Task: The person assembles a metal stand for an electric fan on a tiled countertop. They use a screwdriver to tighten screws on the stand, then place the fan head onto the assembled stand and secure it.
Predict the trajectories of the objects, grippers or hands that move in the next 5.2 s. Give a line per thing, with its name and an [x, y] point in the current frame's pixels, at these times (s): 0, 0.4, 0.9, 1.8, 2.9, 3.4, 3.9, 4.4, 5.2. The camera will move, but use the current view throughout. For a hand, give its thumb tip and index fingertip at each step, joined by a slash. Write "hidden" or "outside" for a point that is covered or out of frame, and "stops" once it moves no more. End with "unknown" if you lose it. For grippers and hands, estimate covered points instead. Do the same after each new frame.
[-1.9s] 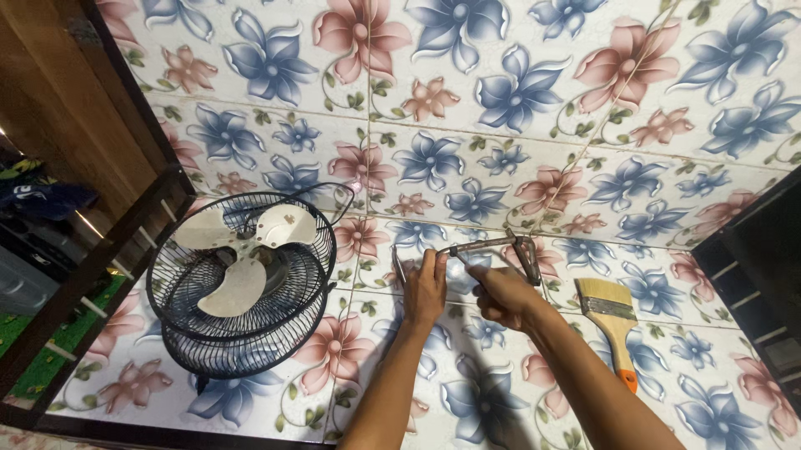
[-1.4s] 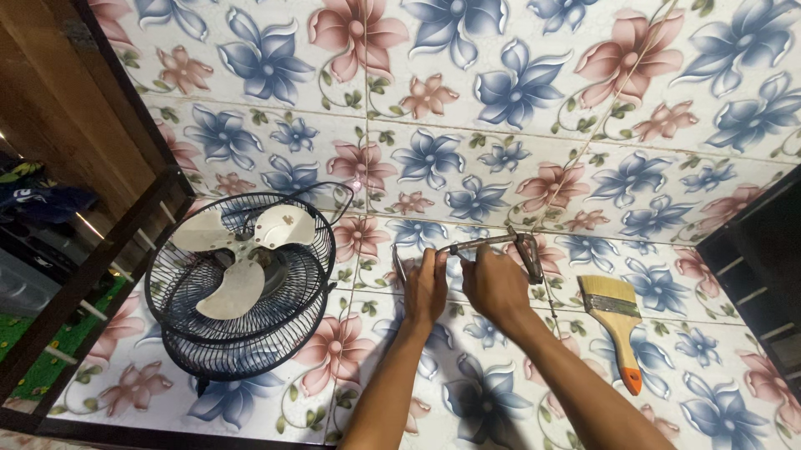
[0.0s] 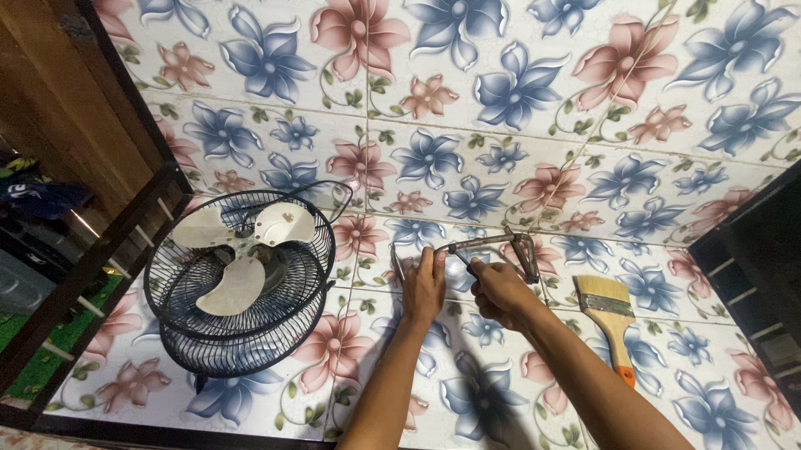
black-handled screwdriver: [469, 266] [468, 265] [470, 266] [466, 261] [455, 259] [495, 256] [534, 246] [530, 246] [537, 255]
right hand: [475, 260]/[476, 283] [469, 278]/[482, 276] [473, 260]/[473, 289] [465, 263]/[483, 266] [458, 264]/[457, 242] [490, 262]/[495, 237] [516, 250]/[530, 246] [519, 251]/[530, 246] [514, 245]/[519, 246]

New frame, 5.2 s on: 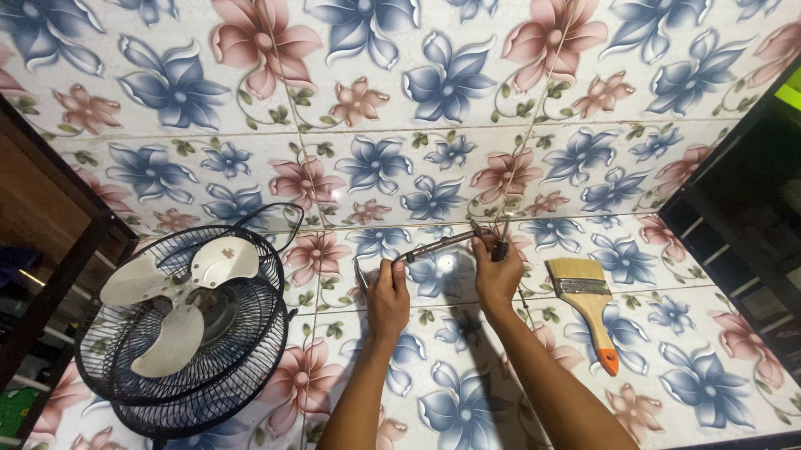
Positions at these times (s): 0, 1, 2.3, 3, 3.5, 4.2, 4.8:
black-handled screwdriver: [501, 245] [515, 267] [498, 253] [499, 245] [493, 245] stops
left hand: [400, 263]/[398, 274] [414, 265]/[390, 242] [478, 245]/[474, 231] [480, 242]/[466, 233] [476, 245]/[466, 233] [475, 245]/[463, 225] [474, 248]/[461, 232]
right hand: [476, 238]/[482, 238] [511, 273]/[513, 256] [499, 264]/[498, 244] [492, 242]/[508, 255] [490, 260]/[506, 247] [500, 240]/[506, 266] [488, 252]/[505, 247]

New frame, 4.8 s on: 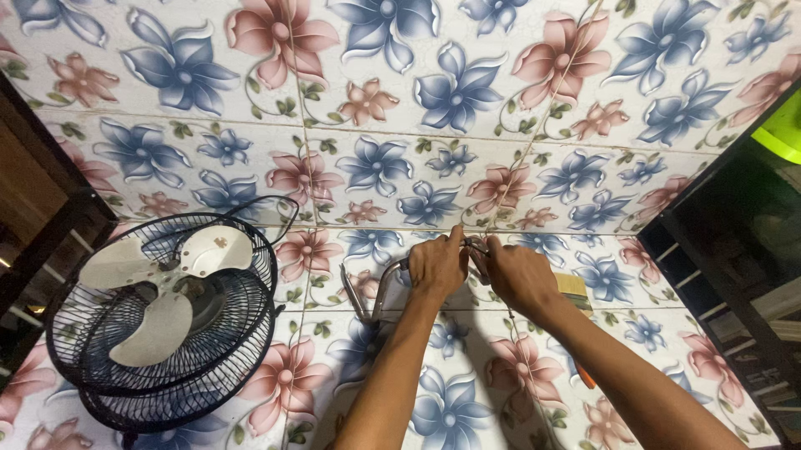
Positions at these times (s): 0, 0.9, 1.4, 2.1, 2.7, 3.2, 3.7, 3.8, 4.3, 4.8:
right hand: [481, 258]/[498, 255] [503, 270]/[505, 260] [491, 248]/[489, 276] [486, 247]/[497, 259] [484, 260]/[502, 258] [492, 252]/[503, 270] [491, 251]/[507, 261] [482, 259]/[506, 246] [483, 255]/[507, 251] [490, 253]/[503, 263]

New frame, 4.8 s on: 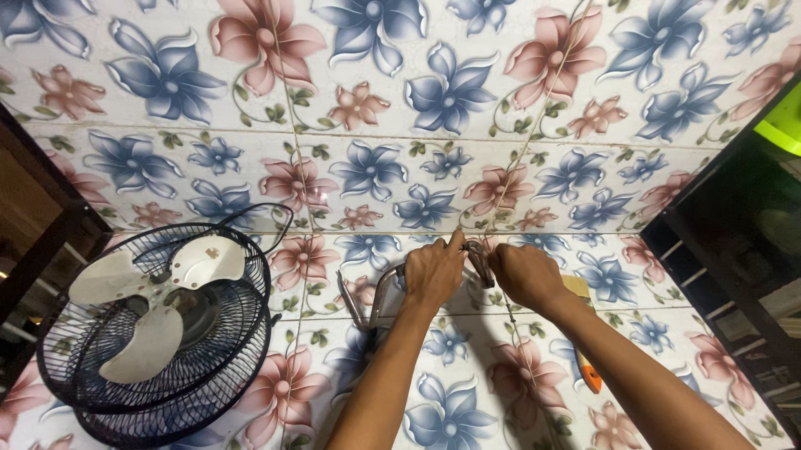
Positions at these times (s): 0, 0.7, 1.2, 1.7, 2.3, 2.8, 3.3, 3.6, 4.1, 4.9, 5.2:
black-handled screwdriver: [488, 255] [496, 256] [481, 251] [522, 304] [536, 349] [533, 353] [535, 353] [539, 360] [531, 343] [512, 343] [512, 343]
bent metal fan stand: [431, 255] [430, 255] [429, 255] [429, 251] [434, 258] [434, 258] [434, 258] [434, 258] [432, 258] [414, 283] [403, 313]
left hand: [466, 254]/[456, 233] [449, 260]/[451, 241] [451, 262]/[446, 245] [462, 268]/[451, 242] [513, 363]/[521, 344] [517, 381]/[531, 351] [520, 385]/[529, 353] [513, 370]/[525, 348] [466, 261]/[454, 238] [374, 274]/[393, 292] [342, 278]/[370, 285]
right hand: [488, 256]/[502, 265] [481, 251]/[486, 262] [468, 253]/[476, 242] [515, 310]/[527, 296] [533, 356]/[544, 346] [526, 357]/[537, 346] [533, 355]/[539, 346] [528, 362]/[542, 348] [508, 370]/[516, 355] [518, 336]/[512, 325] [495, 333]/[481, 322]

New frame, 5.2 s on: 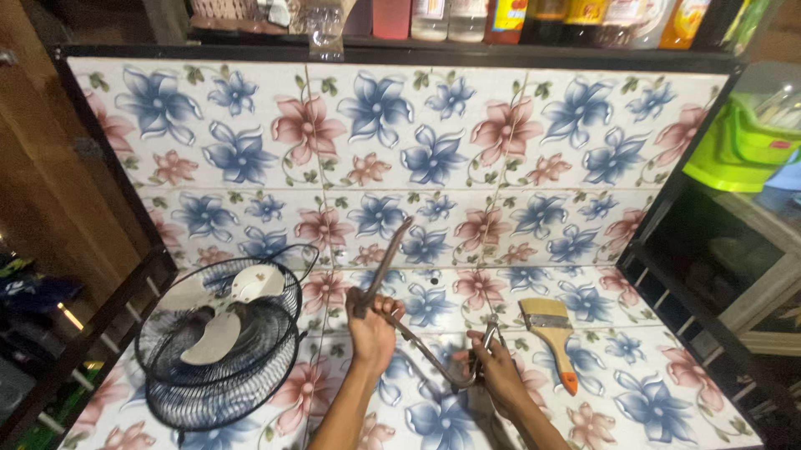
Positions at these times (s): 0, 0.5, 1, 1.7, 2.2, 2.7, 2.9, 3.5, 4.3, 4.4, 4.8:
bent metal fan stand: [407, 334] [422, 300] [410, 302] [412, 305] [418, 311] stops
fan head with white blades and black rear guard: [222, 307] [222, 307] [222, 307] [222, 307] [222, 307] [229, 305] [228, 302] [307, 237] [426, 274] [424, 278] [419, 287]
left hand: [356, 294]/[378, 300] [338, 296]/[370, 301] [342, 312]/[348, 307] [343, 345]/[329, 336] [168, 372]/[155, 388] [173, 354]/[169, 346] [167, 360]/[156, 338] [235, 278]/[206, 251] [372, 273]/[364, 245] [371, 277]/[363, 250] [388, 294]/[369, 251]
right hand: [478, 340]/[469, 337] [499, 301]/[497, 304] [477, 301]/[479, 292] [476, 315]/[491, 301] [364, 332]/[363, 322] [286, 317]/[298, 306] [289, 322]/[290, 308] [363, 278]/[365, 263] [447, 333]/[457, 317] [447, 336]/[458, 319] [445, 343]/[443, 334]

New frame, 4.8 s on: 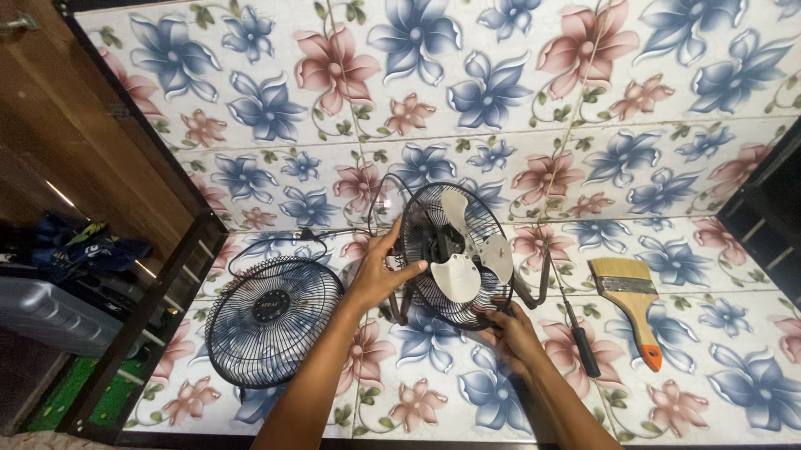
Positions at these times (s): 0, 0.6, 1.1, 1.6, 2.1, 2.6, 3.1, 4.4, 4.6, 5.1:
bent metal fan stand: [463, 275] [463, 275] [463, 275] [463, 275] [463, 275] [464, 284] [481, 291] [499, 288] stops
fan head with white blades and black rear guard: [461, 254] [454, 258] [452, 249] [440, 240] [436, 247] [450, 253] [457, 257] [472, 257] stops
small black knob: hidden hidden hidden hidden [576, 237] hidden hidden [506, 328] [499, 320] [493, 321]
left hand: [423, 269]/[400, 217] [399, 267]/[386, 226] [402, 260]/[386, 232] [395, 255]/[378, 239] [397, 252]/[362, 234] [397, 275]/[404, 264] [439, 308]/[426, 285] [476, 293]/[473, 287] stops
right hand: [491, 314]/[488, 302] [517, 319]/[516, 319] [523, 246]/[513, 231] [506, 250]/[499, 238] [585, 234]/[571, 236] [535, 264]/[524, 254] [502, 257]/[492, 252] [509, 334]/[510, 314] [504, 326]/[500, 315] [502, 333]/[502, 319]

